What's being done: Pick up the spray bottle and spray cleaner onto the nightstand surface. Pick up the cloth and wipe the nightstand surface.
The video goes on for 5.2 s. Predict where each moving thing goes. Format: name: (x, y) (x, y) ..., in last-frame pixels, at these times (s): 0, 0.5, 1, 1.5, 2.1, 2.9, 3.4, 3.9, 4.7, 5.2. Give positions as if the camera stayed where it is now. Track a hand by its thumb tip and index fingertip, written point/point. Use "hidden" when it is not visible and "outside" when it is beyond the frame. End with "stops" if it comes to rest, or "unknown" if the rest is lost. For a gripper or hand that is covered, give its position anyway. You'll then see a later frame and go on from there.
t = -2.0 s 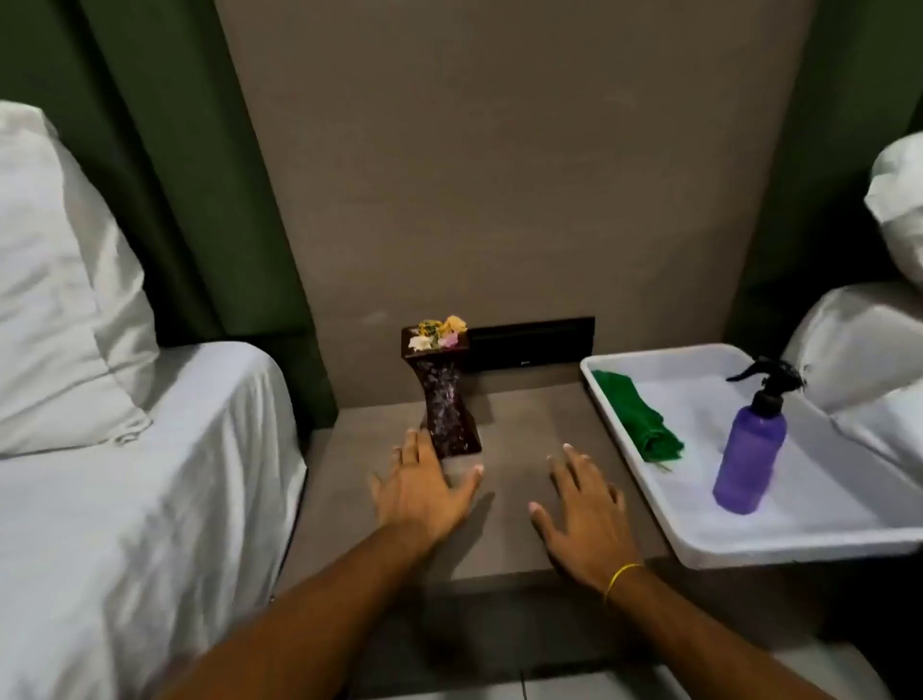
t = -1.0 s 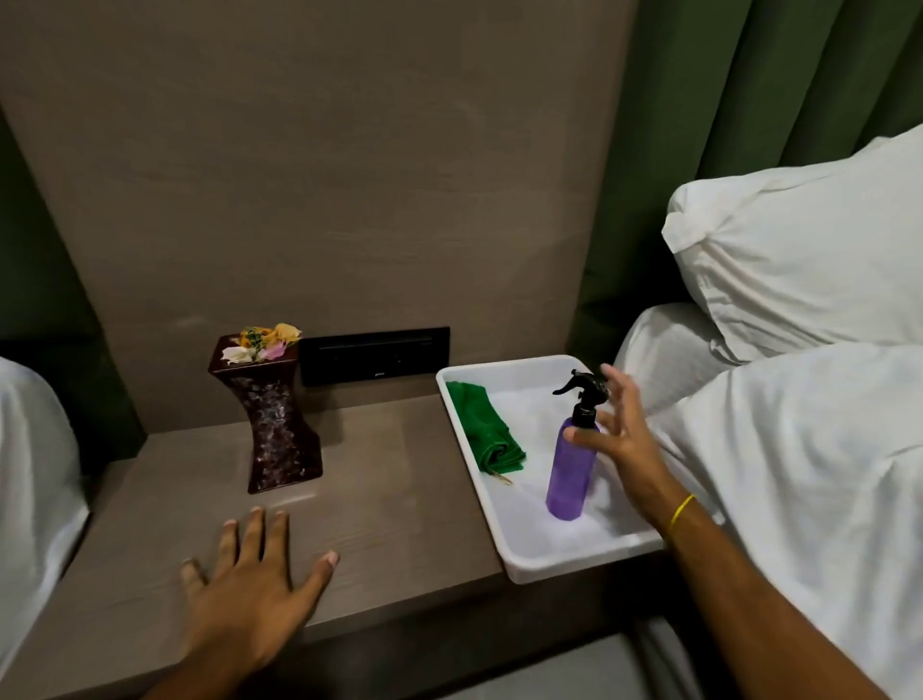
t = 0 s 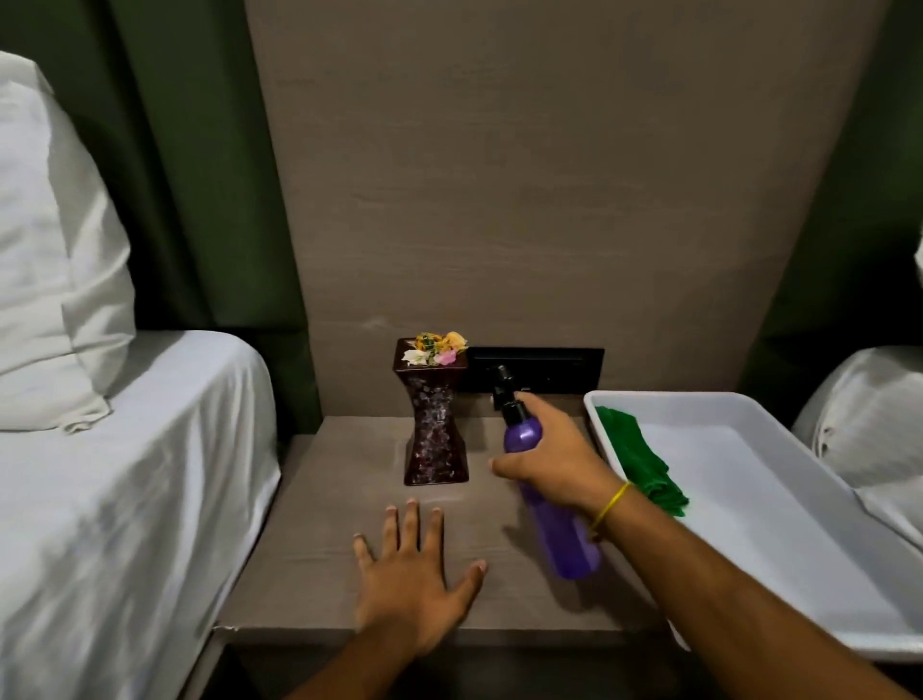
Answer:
purple spray bottle: (548, 491) (504, 495) (498, 494) (509, 518) (521, 557) (493, 501) (513, 532) (623, 464) (767, 510) (762, 508)
right hand: (489, 466)/(498, 403) (455, 479)/(456, 430) (447, 475)/(451, 433) (461, 503)/(463, 469) (468, 533)/(472, 499) (445, 473)/(454, 438) (465, 505)/(475, 475) (583, 435)/(604, 409) (734, 457)/(773, 419) (647, 413)/(634, 392)

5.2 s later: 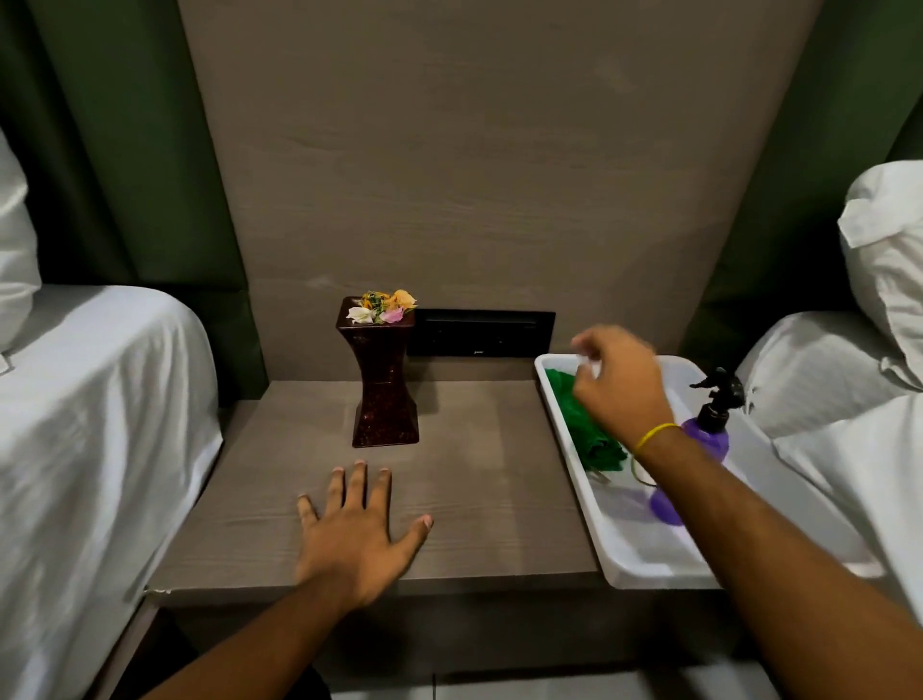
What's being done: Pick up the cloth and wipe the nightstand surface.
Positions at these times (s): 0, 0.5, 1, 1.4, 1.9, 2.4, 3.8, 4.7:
green cloth: (586, 427) (570, 402) (577, 395) (531, 322) (359, 331) (337, 393) (427, 363) (353, 374)
left hand: (426, 512)/(384, 460) (426, 497)/(396, 452) (428, 293)/(404, 271) (428, 299)/(421, 306) (419, 306)/(421, 306) (425, 299)/(426, 301) stops
right hand: (588, 369)/(577, 349) (565, 440)/(580, 432) (594, 401)/(591, 396) (534, 341)/(563, 342) (381, 359)/(375, 350) (377, 420)/(373, 411) (411, 380)/(444, 368) (369, 418)/(376, 403)

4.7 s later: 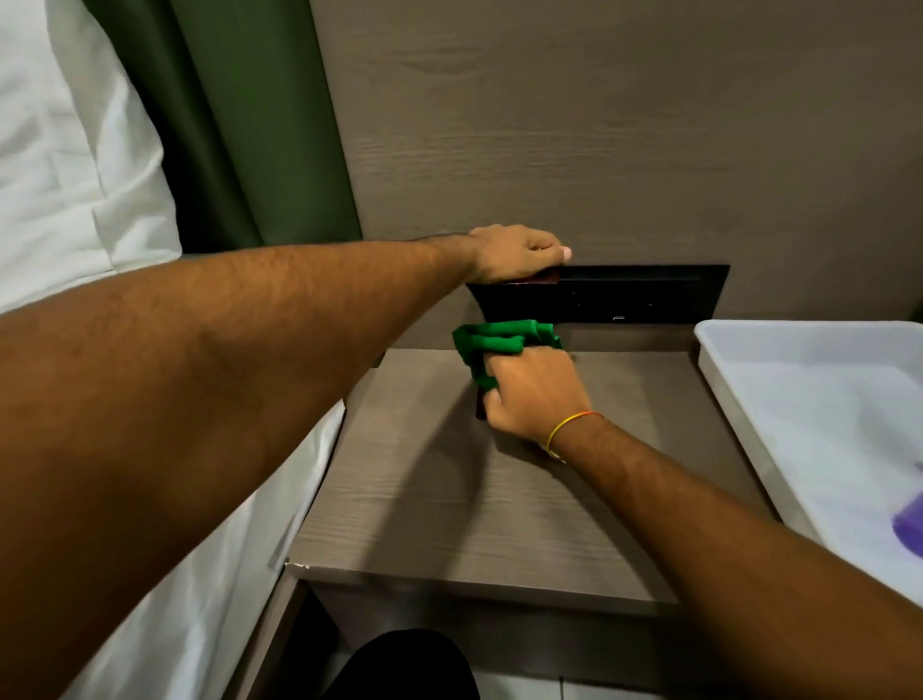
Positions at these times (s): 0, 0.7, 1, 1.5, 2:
green cloth: (498, 345) (526, 445) (561, 444) (805, 348) (773, 415)
right hand: (500, 395)/(508, 378) (489, 440)/(505, 443) (569, 415)/(560, 423) (801, 319)/(793, 333) (746, 381)/(746, 381)

